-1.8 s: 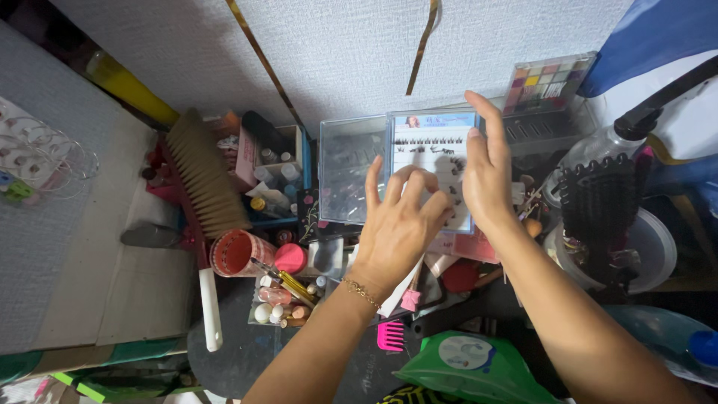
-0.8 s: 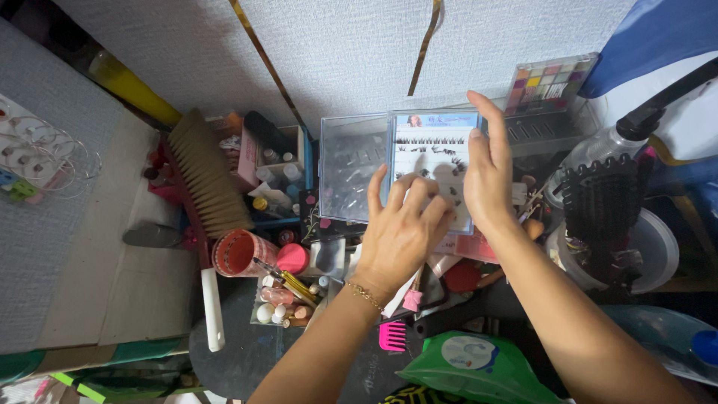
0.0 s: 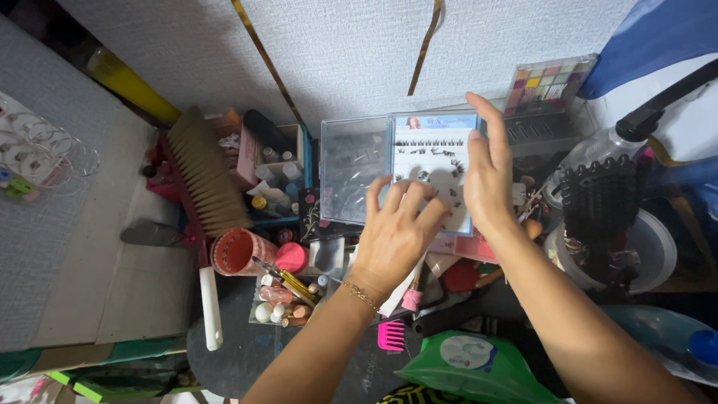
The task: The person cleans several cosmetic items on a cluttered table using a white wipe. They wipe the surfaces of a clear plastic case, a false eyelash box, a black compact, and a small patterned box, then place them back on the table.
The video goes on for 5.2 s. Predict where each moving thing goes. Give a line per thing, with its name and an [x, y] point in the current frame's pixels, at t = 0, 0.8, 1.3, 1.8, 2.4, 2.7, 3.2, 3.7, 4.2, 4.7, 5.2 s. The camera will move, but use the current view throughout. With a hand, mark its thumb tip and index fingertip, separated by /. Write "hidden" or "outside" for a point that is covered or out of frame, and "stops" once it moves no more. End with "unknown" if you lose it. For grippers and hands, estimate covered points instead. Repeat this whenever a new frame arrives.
clear false eyelash box: [432, 173] [435, 173] [435, 173] [442, 171] [445, 172] [446, 173] [444, 176] [448, 170] [458, 166] [455, 150] [452, 142]
left hand: [438, 220]/[440, 207] [430, 233]/[435, 216] [427, 236]/[436, 203] [394, 221]/[396, 206] [396, 216]/[395, 205] [401, 204]/[395, 197] [396, 210]/[394, 204] [360, 160]/[332, 135] [346, 147]/[322, 132] [447, 167]/[430, 120] [456, 176]/[440, 117]
right hand: [476, 135]/[470, 100] [478, 138]/[472, 101] [478, 136]/[472, 102] [485, 135]/[480, 99] [486, 136]/[479, 101] [488, 139]/[481, 104] [486, 141]/[478, 107] [492, 137]/[488, 101] [503, 129]/[499, 94] [520, 116]/[505, 87] [480, 130]/[521, 75]

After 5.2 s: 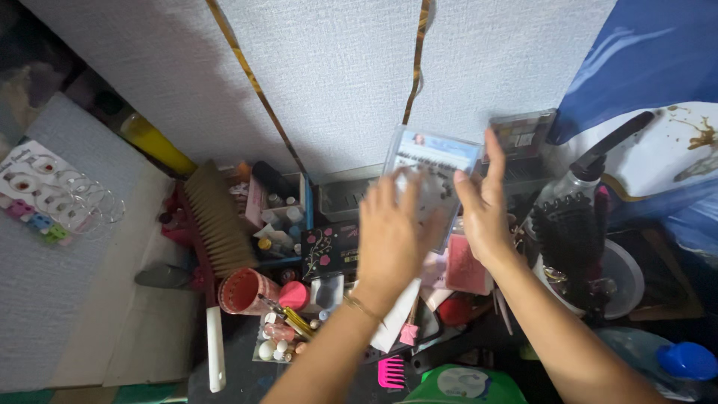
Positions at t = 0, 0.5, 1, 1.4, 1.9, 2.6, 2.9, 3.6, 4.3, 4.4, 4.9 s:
clear false eyelash box: [432, 185] [423, 187] [428, 153] [495, 127] [531, 129] [530, 126] [527, 125] [529, 129] [533, 121] [534, 122] [541, 124]
clear multicolor eyeshadow palette: [519, 137] [519, 137] [519, 137] [519, 137] hidden hidden hidden hidden hidden hidden [503, 134]
left hand: [436, 214]/[419, 166] [399, 177]/[384, 150] [397, 141]/[387, 116] [471, 123]/[468, 111] [500, 139]/[506, 111] [492, 149]/[504, 109] [494, 146]/[505, 102] [492, 156]/[494, 112] [494, 135]/[501, 112] [494, 128]/[500, 113] [478, 130]/[477, 124]
right hand: [456, 175]/[486, 131] [451, 173]/[452, 157] [459, 158]/[457, 151] [498, 157]/[511, 144] [498, 154]/[525, 151] [492, 155]/[527, 145] [492, 154]/[522, 149] [515, 146]/[515, 144] [507, 153]/[537, 138] [509, 154]/[536, 142] [519, 149]/[539, 138]

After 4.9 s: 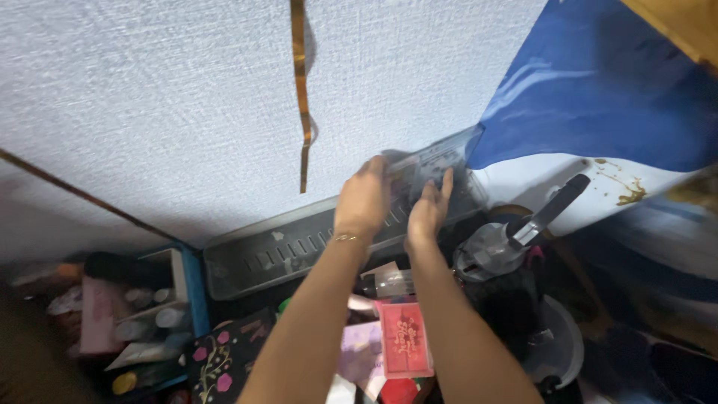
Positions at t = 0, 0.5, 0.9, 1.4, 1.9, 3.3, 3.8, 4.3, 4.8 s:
clear false eyelash box: [449, 158] [439, 155] [431, 149] stops
clear multicolor eyeshadow palette: [413, 175] [399, 189] [439, 169] [442, 166] [443, 168] [428, 193] stops
lilac rectangular makeup box: [363, 350] [363, 350] [363, 350] [363, 350] [363, 350] [363, 350] [359, 371] [349, 394] [338, 403]
pink blush compact: [405, 339] [405, 339] [405, 339] [405, 339] [405, 339] [405, 339] [393, 356] outside outside
left hand: [386, 175]/[384, 168] [368, 197]/[364, 187] [412, 179]/[401, 169] [413, 182]/[400, 171] [407, 194]/[401, 172] [292, 357]/[300, 334] [361, 388]/[346, 323] [326, 382]/[336, 321] [238, 386]/[204, 306]
right hand: [430, 184]/[448, 168] [432, 182]/[442, 170] [443, 183]/[446, 172] [447, 180]/[458, 171] [444, 183]/[455, 170] [347, 286]/[337, 270] [388, 371]/[381, 303] [363, 364]/[368, 304] [354, 348]/[360, 318]

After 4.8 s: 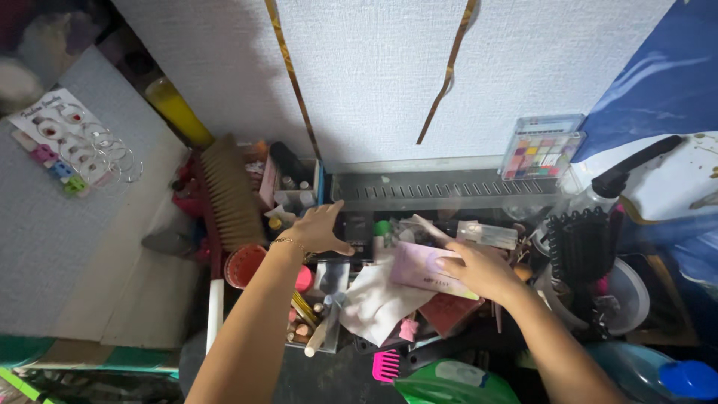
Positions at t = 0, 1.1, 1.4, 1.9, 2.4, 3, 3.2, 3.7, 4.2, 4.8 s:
black floral makeup compact: [343, 236] [468, 201] [474, 196] [454, 193] [466, 163] [434, 158] [444, 202] [435, 200] [434, 175] hidden
white wipe: [380, 301] [380, 301] [397, 279] [467, 210] [448, 195] [446, 178] [427, 147] [407, 155] [457, 172] [469, 187]
left hand: [351, 256]/[340, 197] [411, 236]/[396, 214] [393, 273]/[388, 249] [500, 261]/[489, 190] [473, 231]/[449, 180] [459, 215]/[446, 164] [428, 179]/[408, 138] [410, 177]/[411, 165] [459, 209]/[438, 166] [469, 211]/[459, 162]
right hand: [442, 264]/[449, 249] [483, 196]/[464, 190] [521, 182]/[463, 177] [505, 196]/[456, 185] [509, 155]/[455, 163] [470, 177]/[432, 178] [468, 176]/[429, 172] [474, 185]/[441, 186] [464, 191]/[434, 186] [474, 193]/[438, 177]

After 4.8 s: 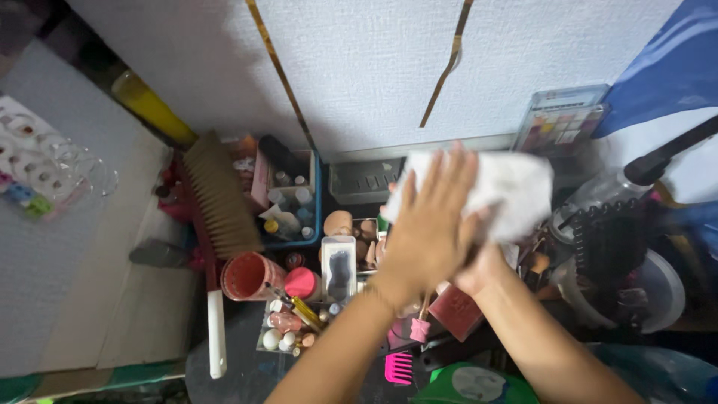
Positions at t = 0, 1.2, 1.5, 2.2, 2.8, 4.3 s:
black floral makeup compact: hidden [447, 222] [444, 206] [509, 150] [574, 134] [574, 140]
white wipe: [482, 194] [448, 158] [393, 202] [401, 258] stops
left hand: [481, 215]/[467, 156] [425, 173]/[408, 140] [373, 210]/[367, 207] [486, 177]/[472, 148] [534, 167]/[520, 151] [525, 176]/[526, 155]
right hand: [485, 192]/[441, 171] [489, 176]/[436, 175] [471, 166]/[429, 173] [517, 151]/[535, 149] [559, 149]/[608, 136] [547, 162]/[566, 150]

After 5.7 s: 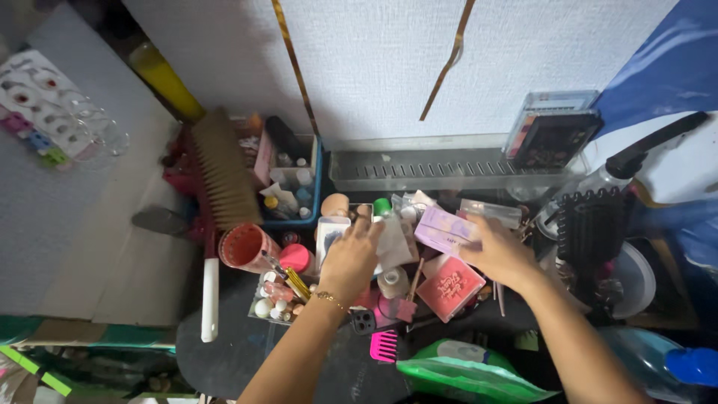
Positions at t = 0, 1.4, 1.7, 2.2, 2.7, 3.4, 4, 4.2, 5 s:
white wipe: [389, 244] [355, 232] stops
lilac rectangular makeup box: [451, 235] [485, 221] stops
pink blush compact: [450, 287] [439, 247] [445, 260] [447, 260] [465, 252] [444, 241] stops
small light blue patterned box: hidden hidden hidden hidden hidden hidden [435, 280] [437, 286] [424, 205]
left hand: [372, 256]/[379, 229] [418, 304]/[422, 289] [421, 311]/[427, 297] [425, 318]/[422, 308] [422, 319]/[410, 314] [440, 322]/[418, 304] [443, 317]/[415, 302] [442, 315]/[413, 303] [391, 191]/[386, 174]
right hand: [459, 253]/[471, 214] [448, 307]/[427, 277] [452, 316]/[435, 286] [458, 323]/[445, 287] [465, 321]/[438, 268] [437, 294]/[433, 259] [445, 284]/[435, 269] [448, 279]/[437, 269] [455, 203]/[438, 196]

